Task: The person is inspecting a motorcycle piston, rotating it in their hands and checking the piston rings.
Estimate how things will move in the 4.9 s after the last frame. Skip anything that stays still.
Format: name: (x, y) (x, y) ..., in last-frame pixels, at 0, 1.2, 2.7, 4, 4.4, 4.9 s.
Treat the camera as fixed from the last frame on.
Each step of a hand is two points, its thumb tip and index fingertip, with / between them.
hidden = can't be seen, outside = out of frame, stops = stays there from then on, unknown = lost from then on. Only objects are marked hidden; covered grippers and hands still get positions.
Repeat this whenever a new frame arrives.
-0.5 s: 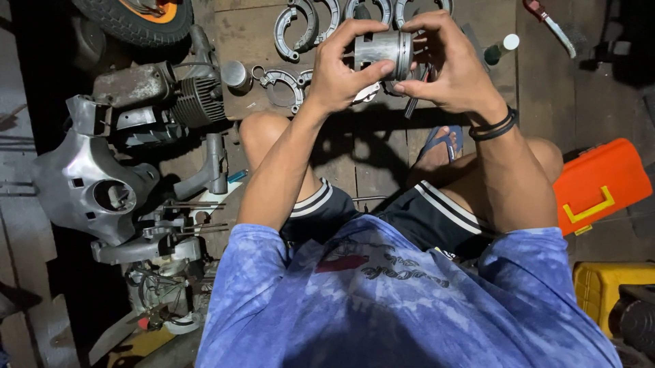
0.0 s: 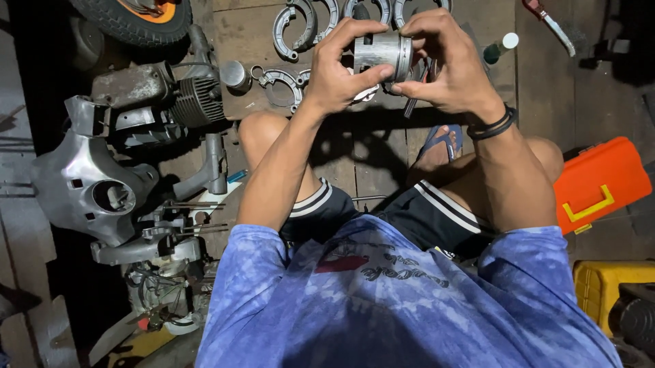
left hand: (390, 67)/(382, 29) (388, 65)/(382, 30) (363, 24)/(389, 45) (378, 41)/(380, 42) (369, 30)/(393, 43) (381, 54)/(380, 53)
right hand: (391, 84)/(407, 31) (390, 84)/(404, 34) (393, 66)/(391, 22) (410, 48)/(399, 26) (404, 51)/(401, 31) (402, 60)/(399, 20)

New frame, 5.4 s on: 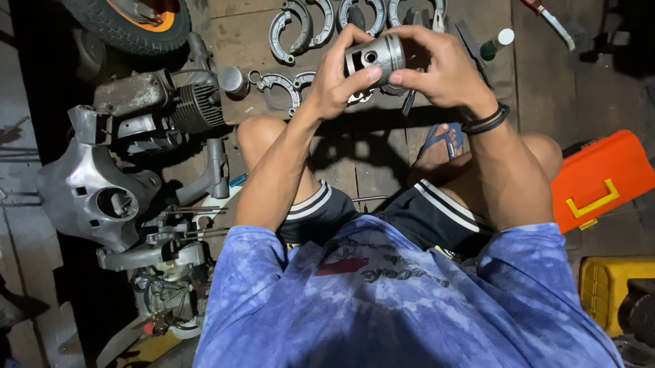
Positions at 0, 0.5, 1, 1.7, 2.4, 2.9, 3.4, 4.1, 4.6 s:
metal motorcycle piston: (375, 58) (379, 53) (383, 57) (382, 58) (358, 34) (348, 34) (344, 33) stops
flat dark metal blade: (470, 43) (470, 43) hidden hidden (465, 37) (465, 35) (439, 12) (396, 40) (379, 32)
left hand: (376, 73)/(370, 54) (384, 70)/(379, 39) (387, 81)/(382, 31) (386, 85)/(382, 34) (371, 52)/(349, 8) (364, 53)/(340, 4) (353, 48)/(337, 8) (349, 43)/(330, 6) (348, 45)/(335, 5)
right hand: (389, 77)/(386, 35) (395, 68)/(391, 22) (399, 79)/(400, 23) (397, 79)/(400, 27) (422, 61)/(450, 38) (435, 56)/(457, 31) (424, 46)/outside (395, 79)/(407, 41) (395, 66)/(399, 32)

